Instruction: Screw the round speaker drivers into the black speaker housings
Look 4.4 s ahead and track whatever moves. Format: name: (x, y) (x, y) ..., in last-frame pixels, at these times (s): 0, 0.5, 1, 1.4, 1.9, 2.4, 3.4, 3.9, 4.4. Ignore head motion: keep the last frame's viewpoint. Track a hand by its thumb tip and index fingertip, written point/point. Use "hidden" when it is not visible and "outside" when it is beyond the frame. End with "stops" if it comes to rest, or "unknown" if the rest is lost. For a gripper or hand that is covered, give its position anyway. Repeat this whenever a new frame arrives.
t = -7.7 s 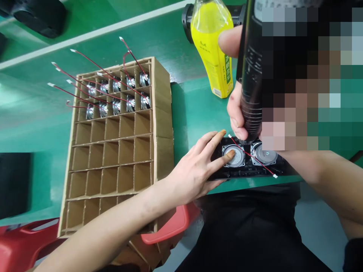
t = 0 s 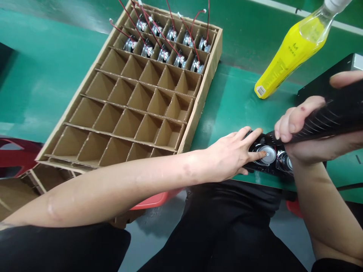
round speaker driver with red wire: (287, 162) (287, 162) (287, 162) (287, 162) (294, 163) (254, 178) hidden hidden hidden
round speaker driver with red wire: (266, 155) (266, 155) (266, 155) (265, 155) (260, 156) (248, 147) (267, 161) (259, 160) (260, 159)
black rectangular speaker housing: (275, 160) (275, 161) (274, 161) (275, 160) (278, 160) (243, 167) (259, 160) (249, 160) (249, 160)
black electric screwdriver: (332, 113) (335, 108) (339, 102) (362, 92) hidden hidden hidden hidden outside
left hand: (244, 172)/(266, 152) (248, 169)/(267, 152) (248, 169)/(267, 152) (246, 169)/(265, 153) (275, 198)/(272, 174) (230, 152)/(231, 156) (267, 162)/(264, 152) (238, 184)/(263, 158) (239, 175)/(263, 157)

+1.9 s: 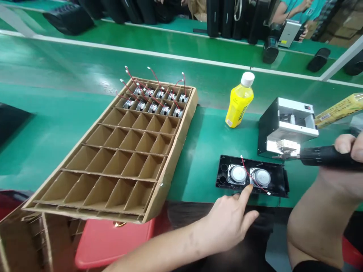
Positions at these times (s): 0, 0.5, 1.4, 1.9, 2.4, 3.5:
round speaker driver with red wire: (260, 178) (226, 197) hidden hidden hidden hidden
round speaker driver with red wire: (237, 175) (225, 169) (239, 179) stops
black rectangular speaker housing: (252, 177) (222, 188) (232, 179) (227, 180) stops
left hand: (253, 216)/(250, 191) (207, 176)/(210, 179) (238, 180)/(238, 171) (219, 207)/(238, 176) (220, 197)/(239, 176) (219, 195)/(238, 175)

